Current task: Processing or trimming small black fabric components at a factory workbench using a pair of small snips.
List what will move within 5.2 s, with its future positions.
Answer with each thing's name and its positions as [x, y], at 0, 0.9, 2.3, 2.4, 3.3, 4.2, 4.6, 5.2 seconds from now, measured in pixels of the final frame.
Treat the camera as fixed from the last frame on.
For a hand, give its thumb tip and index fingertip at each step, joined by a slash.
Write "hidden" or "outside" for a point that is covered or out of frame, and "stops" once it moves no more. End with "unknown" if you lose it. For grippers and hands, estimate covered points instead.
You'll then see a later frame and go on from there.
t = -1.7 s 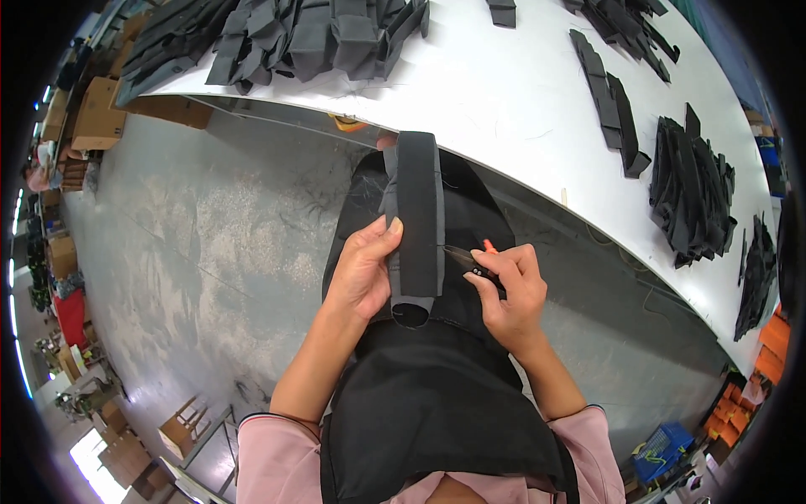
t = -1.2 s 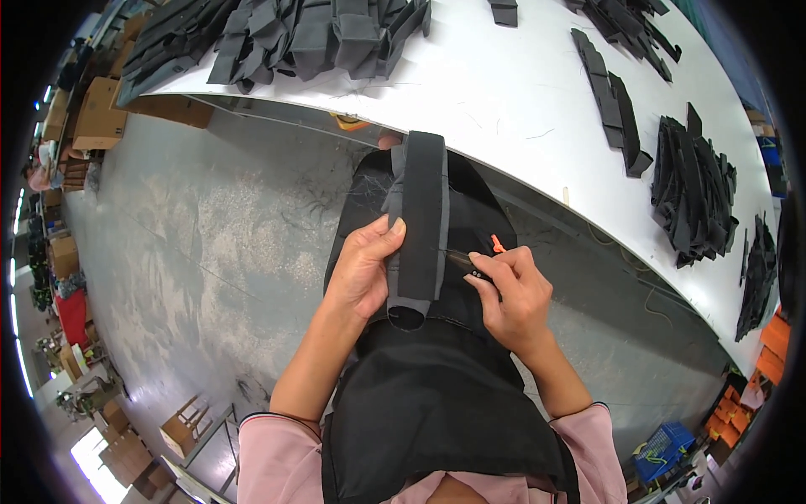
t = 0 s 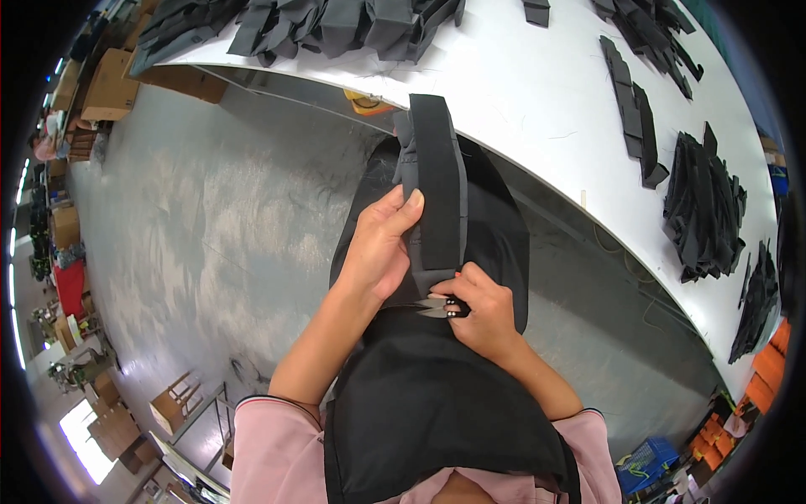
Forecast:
dark gray fabric strip: [436, 195] [427, 226] [438, 228] [441, 231] [447, 244] [462, 254] [463, 234] [455, 212]
small thread snips with orange cord: [447, 307] [443, 270] [479, 276] [505, 257] [490, 236] [521, 196] [516, 207] [537, 225]
left hand: [419, 192]/[435, 181] [435, 221]/[434, 241] [418, 202]/[440, 189] [424, 202]/[443, 185] [444, 222]/[454, 208] [471, 224]/[490, 201] [459, 226]/[473, 198] [457, 239]/[478, 202]
right hand: [443, 299]/[438, 290] [440, 275]/[445, 256] [464, 282]/[476, 254] [493, 264]/[508, 236] [492, 240]/[491, 218] [498, 202]/[506, 189] [507, 212]/[513, 200] [525, 229]/[537, 212]

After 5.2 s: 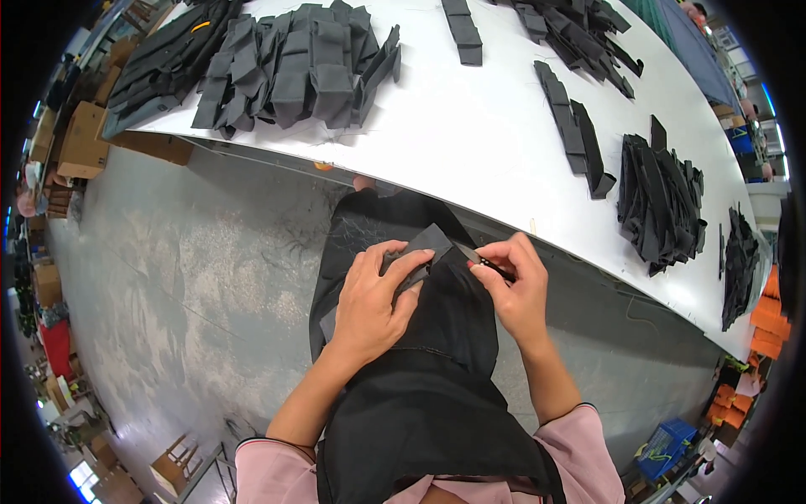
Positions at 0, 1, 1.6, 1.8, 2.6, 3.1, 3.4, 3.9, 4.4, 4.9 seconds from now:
dark gray fabric strip: [409, 265] [422, 277] [411, 274] [410, 274] [410, 262] [410, 270] [410, 290] [408, 280] stops
small thread snips with orange cord: [486, 263] [466, 232] [447, 278] [454, 285] [435, 273] [434, 300] [426, 285] [426, 301] stops
left hand: [415, 288]/[428, 253] [425, 301]/[432, 273] [418, 278]/[417, 260] [417, 280]/[416, 261] [416, 282]/[402, 244] [410, 281]/[407, 277] [422, 303]/[417, 298] [409, 308]/[398, 308] [416, 312]/[405, 310] [412, 312]/[399, 311]
right hand: [476, 268]/[485, 251] [441, 239]/[450, 241] [445, 285]/[450, 266] [451, 288]/[456, 274] [438, 281]/[438, 264] [417, 300]/[420, 291] [417, 291]/[408, 272] [429, 310]/[430, 290] stops

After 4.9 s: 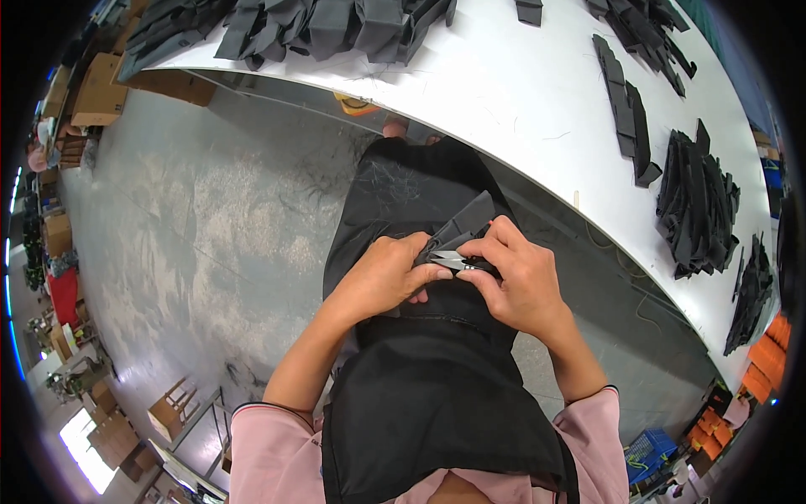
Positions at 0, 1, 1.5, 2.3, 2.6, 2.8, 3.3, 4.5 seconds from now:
dark gray fabric strip: [450, 238] [442, 227] [441, 231] [438, 225] [438, 223] [438, 224] [449, 218] [485, 107]
small thread snips with orange cord: [463, 262] [478, 267] [466, 265] [499, 230] [493, 227] [490, 225] [491, 218] [543, 168]
left hand: [444, 270]/[428, 267] [439, 245]/[442, 239] [426, 219]/[448, 227] [438, 230]/[442, 218] [439, 230]/[441, 220] [439, 231]/[443, 222] [452, 225]/[453, 205] [487, 84]/[496, 100]
right hand: [467, 273]/[471, 255] [472, 273]/[480, 257] [469, 273]/[475, 256] [490, 232]/[502, 217] [487, 233]/[499, 216] [486, 232]/[497, 216] [485, 222]/[492, 205] [536, 177]/[540, 158]

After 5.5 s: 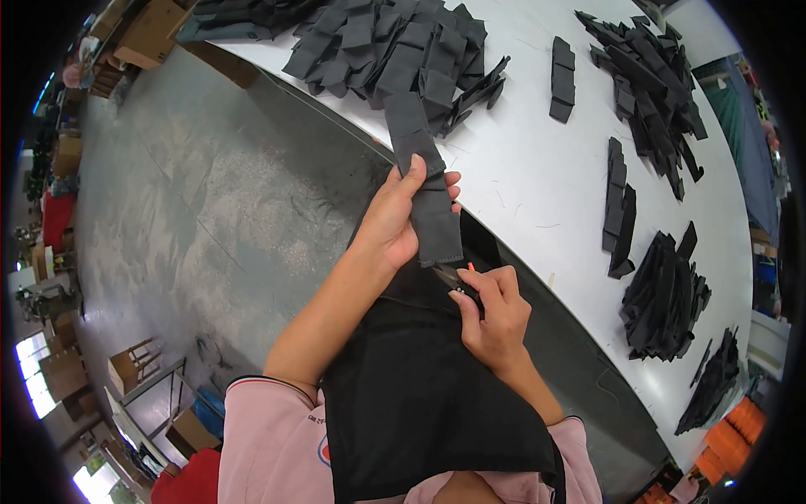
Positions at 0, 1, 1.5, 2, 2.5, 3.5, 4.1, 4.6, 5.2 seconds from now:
dark gray fabric strip: [426, 179] [409, 166] [421, 177] [430, 182] [439, 188] [440, 193] [436, 193] [439, 196] [437, 188]
left hand: [418, 154]/[428, 163] [397, 141]/[410, 146] [405, 148]/[419, 158] [423, 153]/[437, 163] [430, 160]/[447, 171] [437, 169]/[445, 177] [426, 162]/[440, 172] [430, 166]/[444, 175] [430, 166]/[447, 171]
right hand: [457, 291]/[465, 273] [449, 278]/[458, 260] [444, 287]/[449, 268] [455, 281]/[459, 262] [457, 285]/[453, 267] [473, 293]/[468, 279] [467, 291]/[471, 275] [458, 297]/[460, 282] [458, 289]/[461, 275]

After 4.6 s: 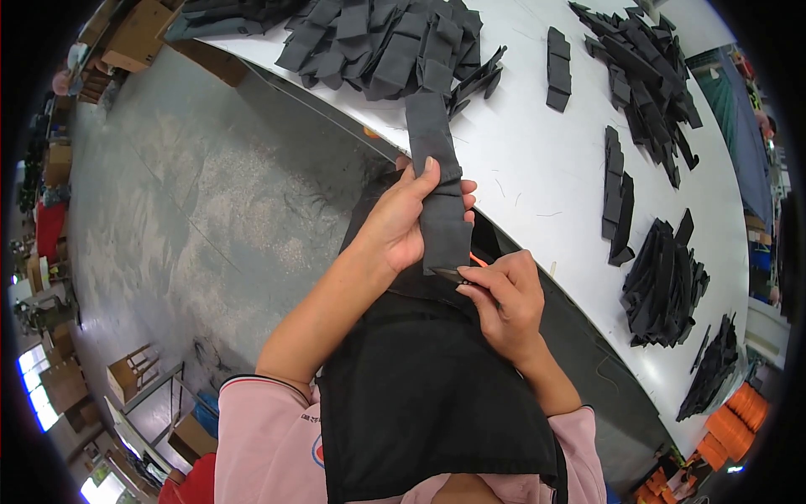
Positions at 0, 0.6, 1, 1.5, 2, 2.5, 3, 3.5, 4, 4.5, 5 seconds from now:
dark gray fabric strip: [441, 184] [438, 176] [447, 171] [434, 158] [453, 163] [439, 164] [447, 177] [456, 188] [457, 186] [459, 186] [470, 221]
small thread snips with orange cord: [462, 280] [457, 269] [472, 255] [434, 276] [457, 246] [503, 246] [493, 252] [496, 254] [468, 254] [470, 259] [486, 248]
left hand: [431, 154]/[446, 163] [431, 154]/[447, 159] [447, 172]/[464, 177] [421, 135]/[436, 147] [447, 146]/[453, 145] [438, 131]/[452, 149] [442, 145]/[458, 163] [455, 158]/[467, 175] [449, 155]/[469, 172] [453, 156]/[470, 176] [463, 229]/[469, 186]
right hand: [464, 287]/[467, 271] [464, 279]/[468, 264] [444, 257]/[455, 238] [452, 266]/[446, 259] [460, 249]/[461, 220] [495, 252]/[511, 234] [488, 259]/[500, 238] [493, 263]/[500, 247] [474, 263]/[476, 240] [474, 263]/[479, 245] [482, 248]/[484, 215]

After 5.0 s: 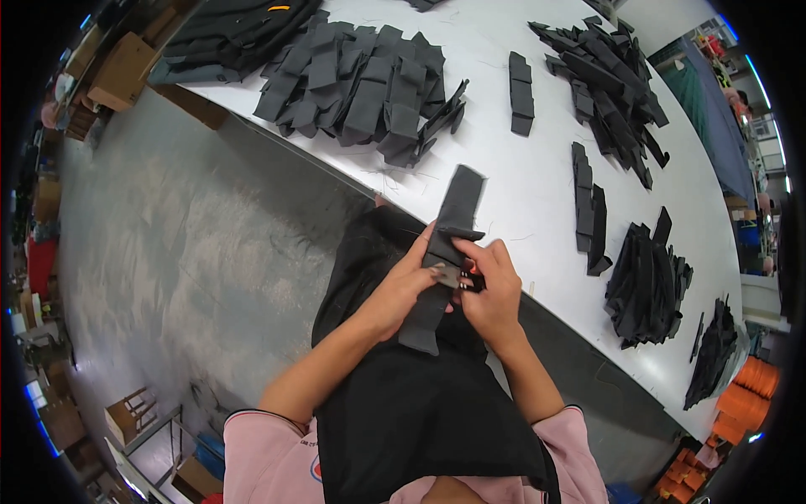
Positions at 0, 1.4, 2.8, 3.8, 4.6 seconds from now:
dark gray fabric strip: [443, 256] [423, 276] [424, 273] stops
small thread snips with orange cord: [461, 280] [475, 283] [445, 338] [472, 262] [466, 276]
left hand: [437, 265]/[441, 223] [439, 283]/[439, 254] [398, 224]/[417, 215] [433, 282]/[425, 276] [432, 273]/[424, 272]
right hand: [458, 280]/[456, 250] [468, 289]/[478, 276] [434, 344]/[442, 308] [448, 267]/[446, 276] [464, 283]/[476, 266]

